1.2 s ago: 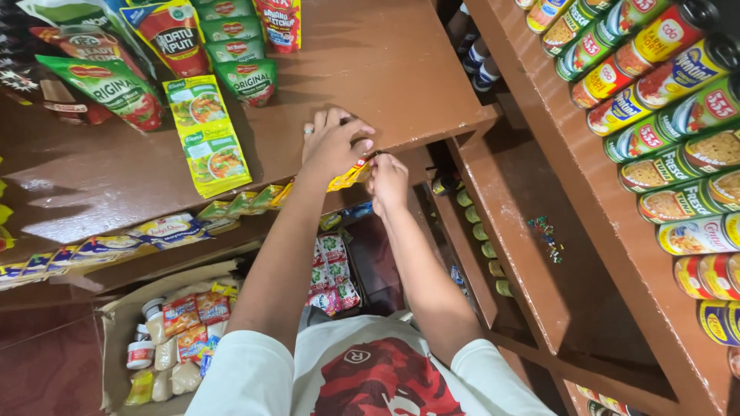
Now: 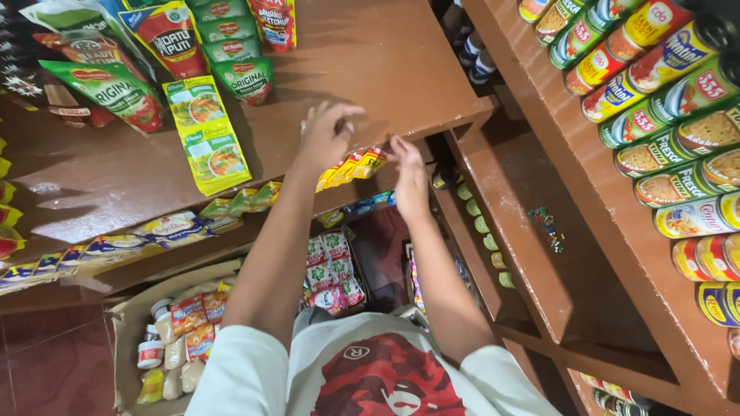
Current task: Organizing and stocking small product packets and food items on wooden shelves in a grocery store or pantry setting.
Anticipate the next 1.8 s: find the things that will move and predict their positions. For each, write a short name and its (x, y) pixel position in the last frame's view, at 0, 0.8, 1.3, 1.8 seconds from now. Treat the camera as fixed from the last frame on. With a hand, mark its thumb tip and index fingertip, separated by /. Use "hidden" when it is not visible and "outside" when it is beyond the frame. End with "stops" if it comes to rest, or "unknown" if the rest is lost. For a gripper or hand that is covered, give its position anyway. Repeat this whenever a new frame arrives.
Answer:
left hand: (354, 139)/(360, 120) (384, 225)/(401, 205) (311, 287)/(299, 266) (185, 383)/(175, 387)
right hand: (404, 159)/(392, 144) (387, 232)/(392, 202) (370, 223)/(329, 222) (288, 261)/(274, 256)

